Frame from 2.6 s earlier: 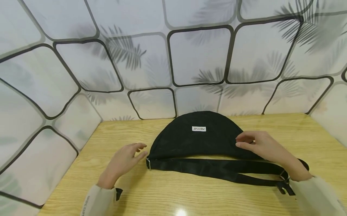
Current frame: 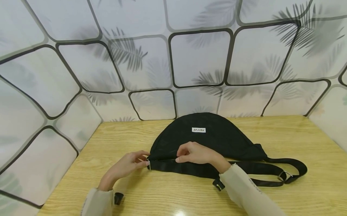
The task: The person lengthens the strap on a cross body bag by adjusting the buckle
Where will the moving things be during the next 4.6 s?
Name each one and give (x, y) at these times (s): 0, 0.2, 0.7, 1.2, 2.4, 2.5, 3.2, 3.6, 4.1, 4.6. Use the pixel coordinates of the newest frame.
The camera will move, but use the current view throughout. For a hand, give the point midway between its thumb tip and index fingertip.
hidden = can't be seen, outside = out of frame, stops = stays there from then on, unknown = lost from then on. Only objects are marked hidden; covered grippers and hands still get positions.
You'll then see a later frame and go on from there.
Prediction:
left hand: (151, 159) (151, 159) (155, 158) (159, 153) (159, 152) stops
right hand: (177, 160) (174, 160) (167, 163) (165, 159) (166, 151) (166, 151) (168, 152) (169, 153) (165, 153) (170, 154)

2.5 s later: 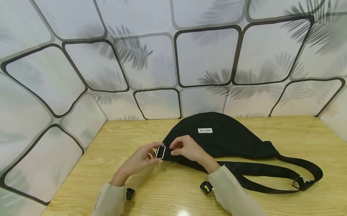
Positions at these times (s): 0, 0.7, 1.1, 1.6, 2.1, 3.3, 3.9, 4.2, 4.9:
left hand: (163, 152) (164, 152) (165, 152) (166, 154) (166, 153) (168, 153) (169, 156) stops
right hand: (171, 151) (173, 151) (174, 153) (169, 153) (174, 155) (176, 156) (173, 153) stops

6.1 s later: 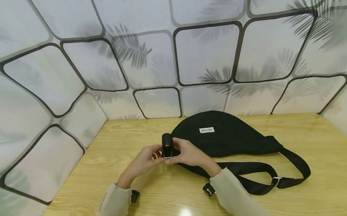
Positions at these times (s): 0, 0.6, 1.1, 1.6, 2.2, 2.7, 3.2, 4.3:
left hand: (167, 156) (168, 155) (168, 155) (166, 155) (165, 157) (165, 156) (165, 156) (190, 150)
right hand: (165, 154) (165, 153) (169, 151) (176, 150) (186, 149) (193, 148) (204, 147) (202, 149)

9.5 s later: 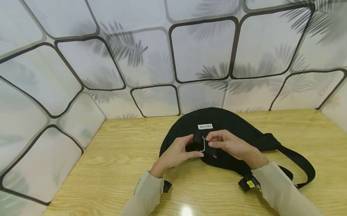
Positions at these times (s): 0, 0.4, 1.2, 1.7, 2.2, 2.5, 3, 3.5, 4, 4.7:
left hand: (203, 148) (203, 147) (204, 149) (203, 148) (201, 149) (201, 146) (201, 143) (200, 145) (197, 145) (190, 143)
right hand: (207, 145) (208, 147) (207, 147) (209, 148) (206, 144) (202, 144) (197, 142) (203, 143) (210, 141) (221, 141)

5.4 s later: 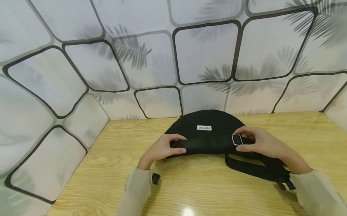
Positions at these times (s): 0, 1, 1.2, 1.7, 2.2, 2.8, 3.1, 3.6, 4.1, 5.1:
left hand: (187, 145) (225, 142) (228, 142) (230, 144) (226, 145) (230, 143) (229, 141) (227, 140) (229, 142) (231, 142)
right hand: (234, 141) (229, 142) (228, 142) (230, 142) (237, 148) (237, 144) (237, 143) (235, 143) stops

